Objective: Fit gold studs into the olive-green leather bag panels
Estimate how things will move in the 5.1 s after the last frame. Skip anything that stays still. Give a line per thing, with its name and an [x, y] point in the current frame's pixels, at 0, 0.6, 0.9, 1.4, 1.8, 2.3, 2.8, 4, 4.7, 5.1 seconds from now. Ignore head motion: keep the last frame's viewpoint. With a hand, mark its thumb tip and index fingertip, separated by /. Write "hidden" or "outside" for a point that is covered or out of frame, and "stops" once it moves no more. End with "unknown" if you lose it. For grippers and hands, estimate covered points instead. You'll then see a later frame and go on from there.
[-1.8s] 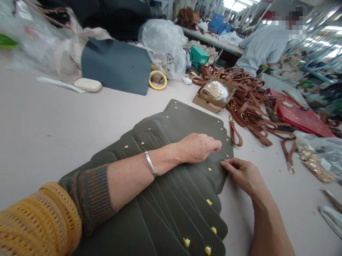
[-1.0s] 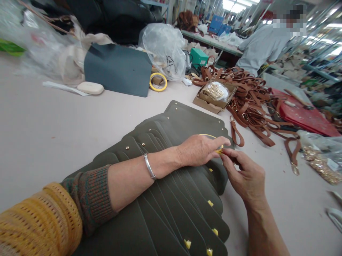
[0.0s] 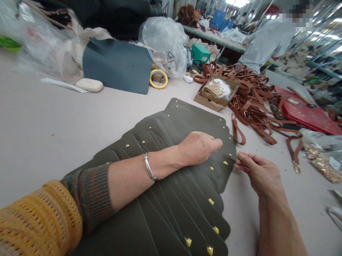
thin yellow tape roll: [202, 137] [198, 138] [199, 137] [198, 137] [202, 138] [208, 139] [210, 137] [197, 136] [201, 135] [212, 138]
left hand: [213, 149]/[214, 151] [205, 151]/[208, 153] [205, 151]/[207, 153] [207, 150]/[208, 152] [213, 147]/[215, 150] [218, 153]/[226, 143] [223, 153]/[219, 154] [205, 149]/[208, 152] [215, 146]/[216, 148] [220, 147]/[228, 135]
right hand: [235, 154]/[236, 155] [229, 153]/[229, 157] [235, 155]/[235, 154] [229, 153]/[229, 155] [227, 163]/[227, 170] [223, 154]/[219, 151] [226, 150]/[226, 152] [232, 150]/[233, 151] [229, 153]/[229, 157] [227, 149]/[225, 143]

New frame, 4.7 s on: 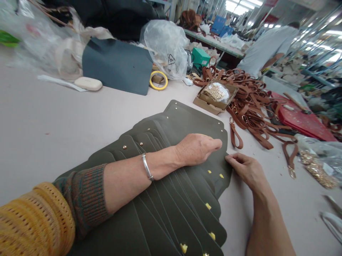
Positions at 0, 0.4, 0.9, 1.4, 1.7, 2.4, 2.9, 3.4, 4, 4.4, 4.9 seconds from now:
thin yellow tape roll: [200, 137] [210, 141] [207, 137] [203, 134] hidden hidden hidden [210, 132] [207, 135] [199, 128] hidden
left hand: [213, 149]/[214, 151] [218, 151]/[226, 138] [215, 149]/[214, 149] [217, 145]/[215, 145] [211, 142]/[213, 143] [212, 142]/[212, 144] [212, 137]/[212, 139] [215, 136]/[220, 133] [212, 141]/[213, 138] [212, 137]/[211, 139] [209, 140]/[209, 142]
right hand: [227, 157]/[226, 161] [225, 153]/[223, 146] [220, 153]/[217, 150] [223, 145]/[224, 146] [222, 143]/[222, 145] [223, 146]/[223, 148] [219, 142]/[218, 143] [225, 145]/[223, 144] [217, 143]/[215, 143] [216, 137]/[217, 140] [224, 139]/[225, 142]

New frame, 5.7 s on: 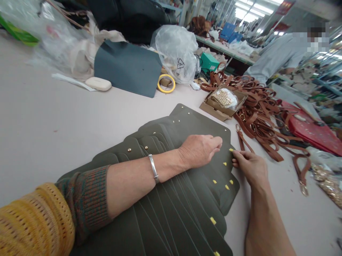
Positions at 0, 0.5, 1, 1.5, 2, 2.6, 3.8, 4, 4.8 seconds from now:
thin yellow tape roll: hidden hidden [215, 141] [206, 137] [206, 133] [203, 132] hidden hidden [208, 134]
left hand: [218, 150]/[216, 150] [218, 148]/[217, 148] [221, 144]/[230, 138] [219, 149]/[222, 143] [220, 144]/[217, 146] [219, 142]/[217, 144] [218, 143]/[216, 144] [218, 143]/[216, 144] [217, 143]/[223, 129]
right hand: [233, 151]/[232, 153] [230, 150]/[229, 151] [229, 149]/[227, 143] [223, 150]/[219, 149] [225, 144]/[224, 146] [224, 141]/[224, 144] [226, 141]/[226, 142] [223, 142]/[223, 143] [225, 144]/[224, 138]

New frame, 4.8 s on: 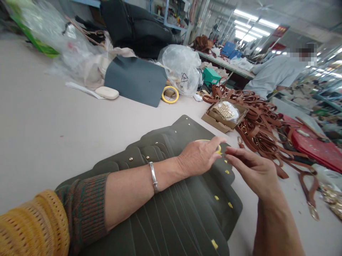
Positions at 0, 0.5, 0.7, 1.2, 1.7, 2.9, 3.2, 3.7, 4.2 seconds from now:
thin yellow tape roll: [210, 146] [205, 144] [204, 143] [200, 141] hidden hidden hidden hidden hidden
left hand: [219, 155]/[225, 142] [216, 153]/[216, 152] [215, 150]/[213, 152] [219, 152]/[216, 154] [216, 155]/[215, 155] stops
right hand: [227, 157]/[226, 150] [222, 155]/[218, 154] [221, 152]/[218, 153] [231, 148]/[233, 150] [227, 147]/[228, 149] [226, 148]/[229, 149] [225, 147]/[227, 147] [229, 149]/[229, 151] [228, 147]/[227, 149]

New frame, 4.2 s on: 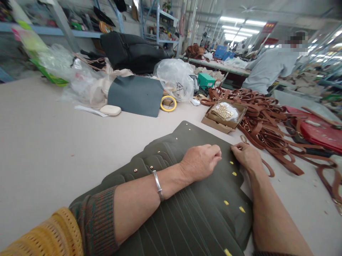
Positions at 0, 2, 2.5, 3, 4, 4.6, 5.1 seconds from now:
stack of olive-green leather panels: [179, 201] hidden [177, 228] [174, 238] [171, 242] [178, 232] [178, 239]
left hand: [220, 159]/[219, 159] [238, 141]/[240, 139] [102, 137]/[112, 125] unknown

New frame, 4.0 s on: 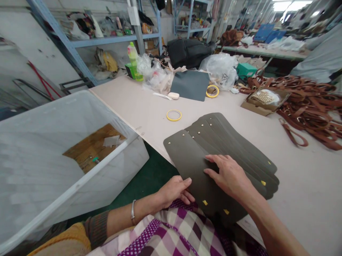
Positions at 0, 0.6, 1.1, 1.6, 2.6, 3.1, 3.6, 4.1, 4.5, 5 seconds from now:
stack of olive-green leather panels: [220, 165] [219, 170] [220, 171] [217, 171] [191, 173] [170, 166] [318, 95] [243, 142] [246, 138] [247, 143]
left hand: [195, 179]/[196, 189] [197, 177]/[196, 187] [198, 174]/[197, 186] [198, 172]/[210, 183] unknown
right hand: [208, 168]/[206, 159] [234, 127]/[237, 131] [232, 125]/[234, 137] [219, 144]/[218, 140] [198, 189]/[190, 166] [223, 207]/[207, 157] [290, 132]/[314, 107] [223, 160]/[217, 159] outside/[333, 156] [336, 131]/[294, 127]

